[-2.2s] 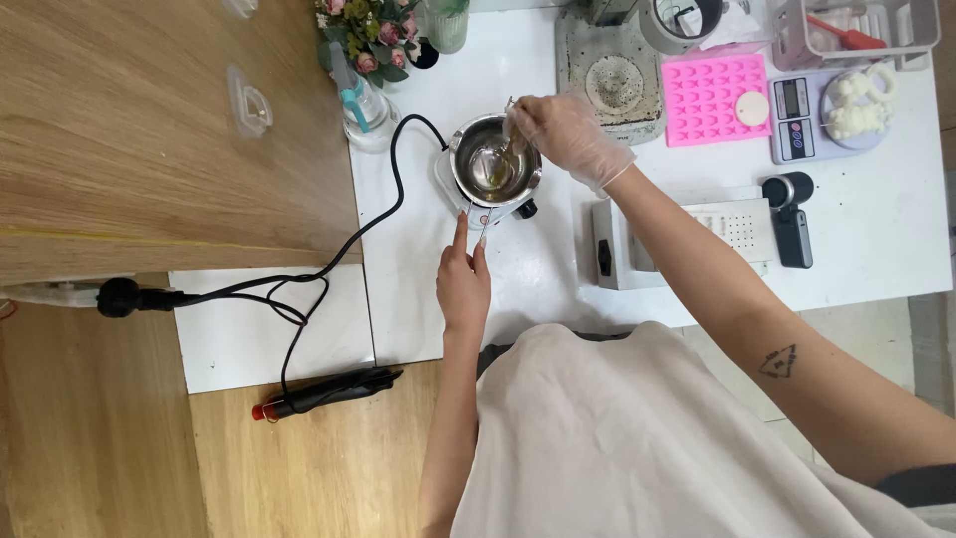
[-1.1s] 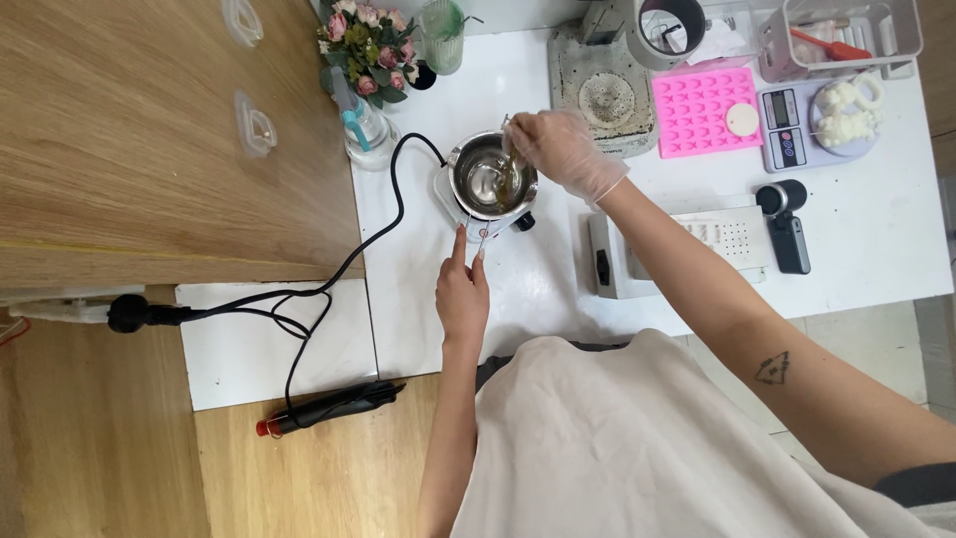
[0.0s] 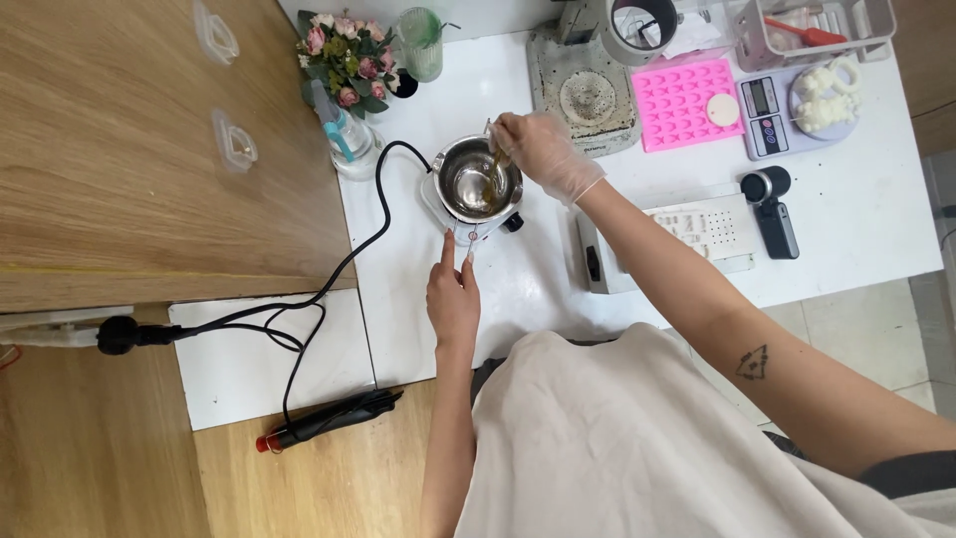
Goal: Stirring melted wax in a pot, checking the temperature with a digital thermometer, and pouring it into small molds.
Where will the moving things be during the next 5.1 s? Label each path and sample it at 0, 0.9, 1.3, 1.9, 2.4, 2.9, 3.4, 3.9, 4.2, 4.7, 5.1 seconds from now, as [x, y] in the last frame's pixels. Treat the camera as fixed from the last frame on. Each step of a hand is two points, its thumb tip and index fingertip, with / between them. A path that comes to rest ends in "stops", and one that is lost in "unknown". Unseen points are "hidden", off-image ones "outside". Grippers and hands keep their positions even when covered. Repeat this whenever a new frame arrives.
red digital thermometer: [820, 36] [820, 36] [820, 36] [776, 65] [871, 12] [873, 181] [772, 217] [541, 324] [546, 321] [541, 302] [545, 299]
red thermometer probe cover: [784, 25] [784, 25] [784, 25] [730, 54] outside [759, 153] [651, 208] [451, 372] [455, 361] [454, 346] [458, 343]
left hand: [468, 262]/[449, 233] [430, 260]/[445, 299] [596, 234]/[603, 264] [626, 287]/[615, 250] [724, 255]/[706, 210] [832, 162]/[804, 148] [716, 199]/[709, 197] [494, 342]/[506, 329] [490, 337]/[505, 325] [491, 318]/[502, 310] [496, 313]/[507, 307]
right hand: [490, 133]/[498, 145] [672, 138]/[650, 143] [917, 39]/[904, 52] [779, 78]/[783, 66] [863, 19]/[864, 15] [903, 160]/[854, 167] [801, 144]/[732, 188] [539, 242]/[544, 233] [542, 219]/[511, 234] [527, 221]/[515, 233] [519, 225]/[517, 229]

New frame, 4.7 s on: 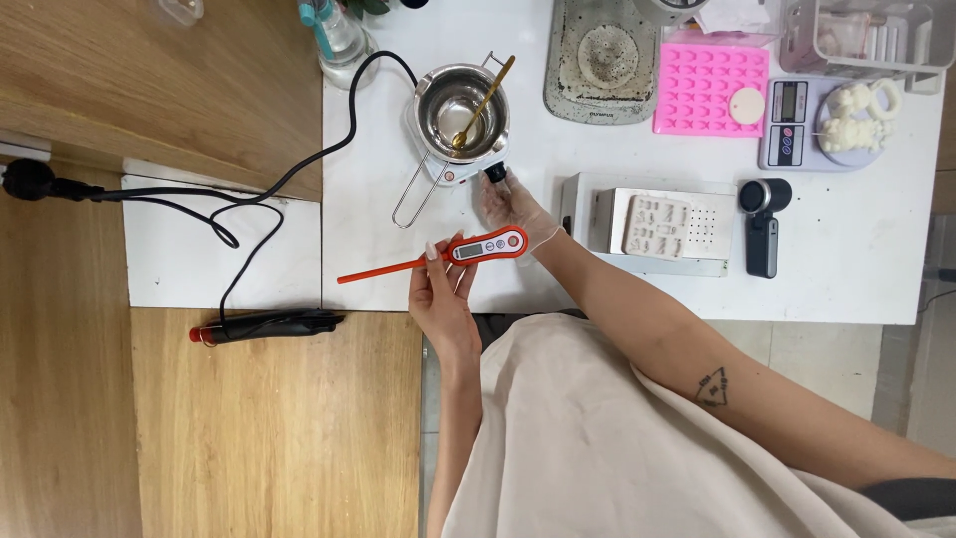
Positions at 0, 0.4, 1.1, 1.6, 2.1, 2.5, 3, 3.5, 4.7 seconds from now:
red digital thermometer: [485, 247] [491, 246] [534, 203] [701, 141] [829, 126] [841, 123] [835, 117] [788, 106] [574, 123]
red thermometer probe cover: [388, 269] [393, 267] [427, 221] [337, 240] [304, 282] [324, 275] [400, 329] [411, 301] [350, 265]
left hand: [427, 248]/[443, 244] [434, 245]/[449, 243] [480, 201]/[491, 196] [387, 199]/[400, 187] [357, 234]/[366, 225] [388, 228]/[393, 214] [449, 270]/[446, 256] [430, 258]/[436, 232] [341, 209]/[367, 230]
right hand: [511, 170]/[496, 180] [501, 172]/[500, 176] [567, 188]/[546, 185] [740, 125]/[720, 148] [869, 129]/[846, 126] [879, 127]/[854, 129] [879, 114]/[847, 117] [833, 98]/[806, 78] [582, 110]/[575, 119]

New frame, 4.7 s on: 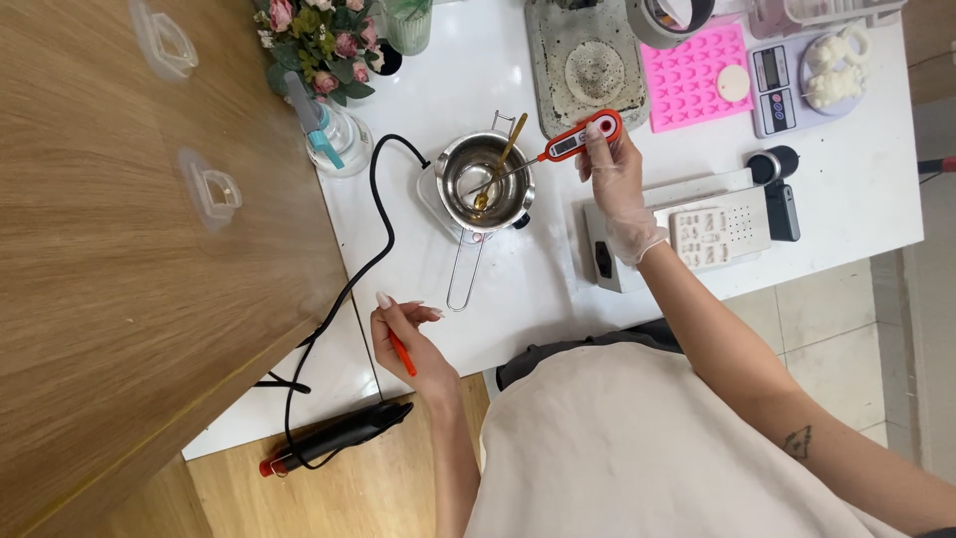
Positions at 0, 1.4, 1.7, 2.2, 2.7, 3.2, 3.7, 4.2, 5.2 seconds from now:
red digital thermometer: [581, 136] [578, 139] [577, 140] [576, 138] [581, 138] [582, 137] [585, 136] [638, 139] [842, 117]
red thermometer probe cover: [399, 348] [392, 341] [392, 342] [391, 341] [392, 342] [391, 344] [391, 357] [396, 377] [606, 288]
left hand: [381, 300]/[414, 313] [374, 293]/[407, 306] [373, 295]/[406, 306] [372, 294]/[405, 305] [372, 294]/[405, 305] [371, 296]/[404, 307] [367, 307]/[402, 316] [357, 338]/[390, 313] [607, 258]/[608, 245]
right hand: [591, 124]/[584, 133] [587, 126]/[577, 131] [585, 127]/[576, 132] [586, 125]/[581, 139] [590, 125]/[582, 134] [592, 123]/[588, 136] [593, 121]/[587, 132] [636, 123]/[622, 127] [805, 111]/[789, 108]

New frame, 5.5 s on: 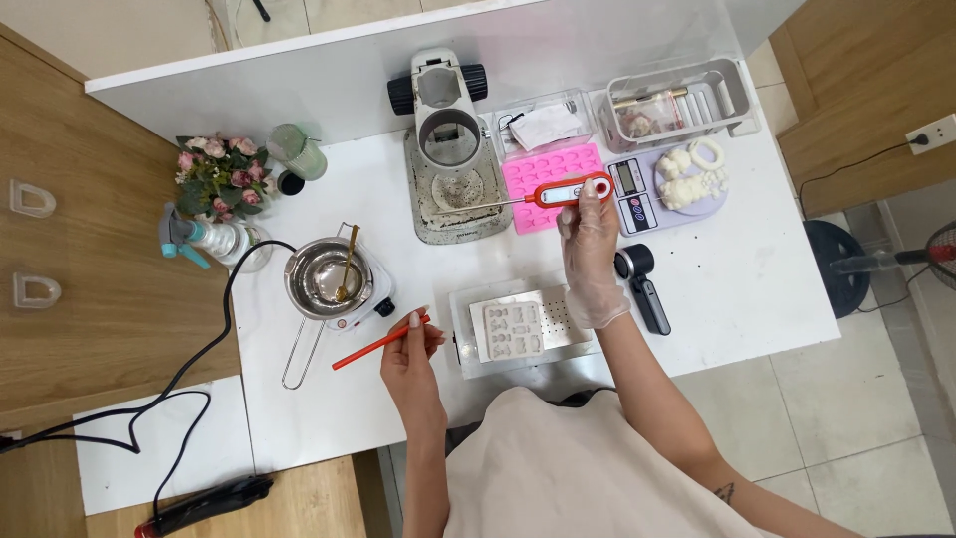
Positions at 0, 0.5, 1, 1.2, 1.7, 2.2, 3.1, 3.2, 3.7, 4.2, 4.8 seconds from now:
gold spoon: [348, 262] [348, 262] [348, 262] [348, 262] [348, 262] [348, 262] [348, 262] [348, 262] [348, 262] [478, 301] [520, 290]
steel melting pot with wire handle: [329, 278] [329, 278] [329, 278] [329, 278] [329, 278] [329, 278] [338, 273] [340, 267] [342, 271] [450, 307] [463, 299]
red digital thermometer: [572, 191] [562, 210] [540, 222] [559, 229] [756, 116] [667, 88] [634, 122] [634, 122] [634, 122] hidden hidden
red thermometer probe cover: [381, 342] [384, 286] [433, 272] [474, 256] [680, 109] [622, 96] [596, 116] [596, 116] [596, 116] hidden hidden
left hand: [415, 316]/[425, 311] [397, 267]/[421, 261] [460, 251]/[472, 247] [517, 244]/[516, 234] [545, 310]/[547, 297] [508, 359]/[503, 350] [331, 342]/[311, 339] [333, 335]/[336, 341] [349, 339]/[351, 367] [441, 390]/[439, 426] [465, 383]/[471, 418]
right hand: [594, 181]/[586, 192] [582, 195]/[576, 208] [564, 208]/[554, 221] [580, 217]/[570, 234] [767, 112]/[749, 119] [698, 82]/[682, 93] [496, 280]/[485, 267] [472, 283]/[461, 271] [444, 289]/[446, 269] [497, 273]/[498, 265] [576, 273]/[551, 288]

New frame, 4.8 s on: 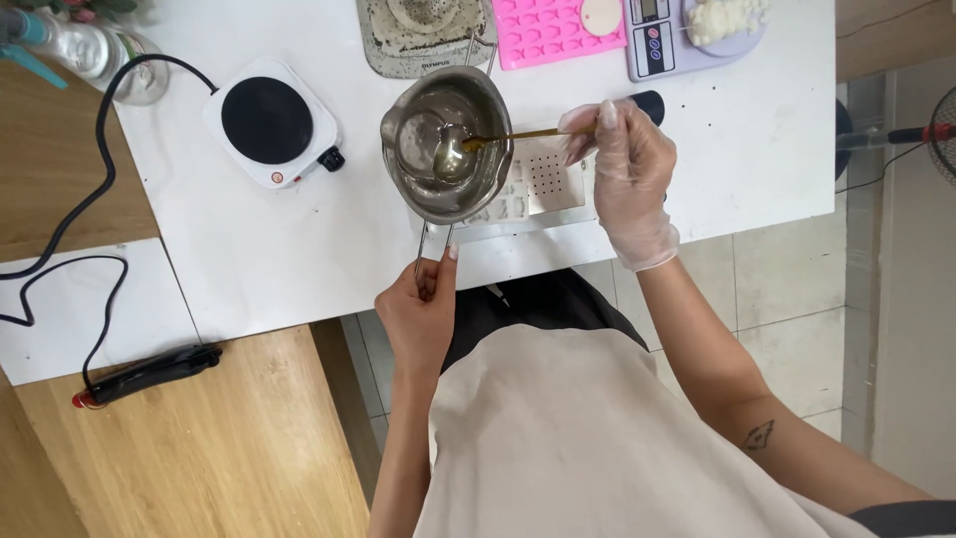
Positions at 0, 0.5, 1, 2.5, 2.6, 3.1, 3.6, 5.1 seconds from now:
gold spoon: [520, 136] [520, 145] [530, 141] [584, 148] [585, 148] [584, 147] [579, 156] [544, 154]
steel melting pot with wire handle: [447, 143] [457, 142] [460, 134] [461, 131] [459, 130] [459, 128] [463, 128] [494, 138]
left hand: [448, 251]/[455, 290] [457, 250]/[449, 291] [459, 244]/[454, 280] [461, 233]/[454, 272] [460, 233]/[453, 271] [458, 231]/[453, 268] [458, 228]/[461, 267] [480, 239]/[478, 278]
right hand: [606, 104]/[566, 130] [580, 114]/[560, 132] [605, 96]/[576, 124] [666, 112]/[633, 135] [664, 113]/[633, 136] [657, 120]/[631, 140] [648, 136]/[613, 162] [626, 119]/[591, 144]

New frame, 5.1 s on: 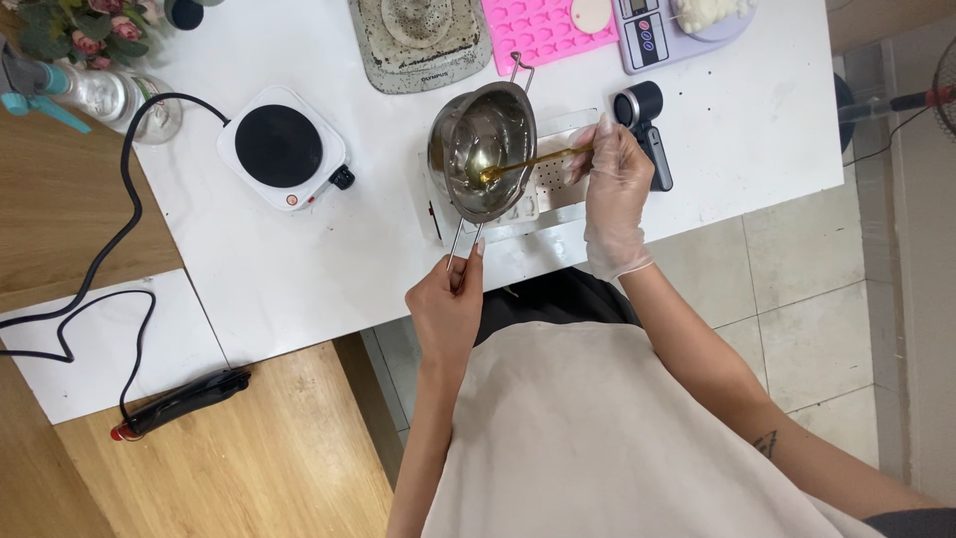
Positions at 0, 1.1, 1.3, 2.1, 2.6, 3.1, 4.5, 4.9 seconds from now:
gold spoon: [535, 160] [572, 160] [571, 161] [579, 151] [545, 144] [540, 152] [573, 156] [573, 155]
steel melting pot with wire handle: [482, 151] [453, 149] [454, 148] [460, 148] [478, 146] [485, 147] [453, 146] [454, 147]
left hand: [477, 249]/[478, 287] [453, 243]/[460, 282] [454, 243]/[460, 282] [457, 245]/[463, 281] [472, 246]/[475, 282] [477, 247]/[478, 283] [451, 242]/[458, 283] [453, 244]/[459, 283]
right hand: [609, 121]/[577, 148] [648, 128]/[612, 149] [641, 134]/[607, 156] [668, 128]/[627, 147] [623, 116]/[590, 138] [613, 120]/[581, 144] [649, 127]/[614, 147] [646, 128]/[614, 147]

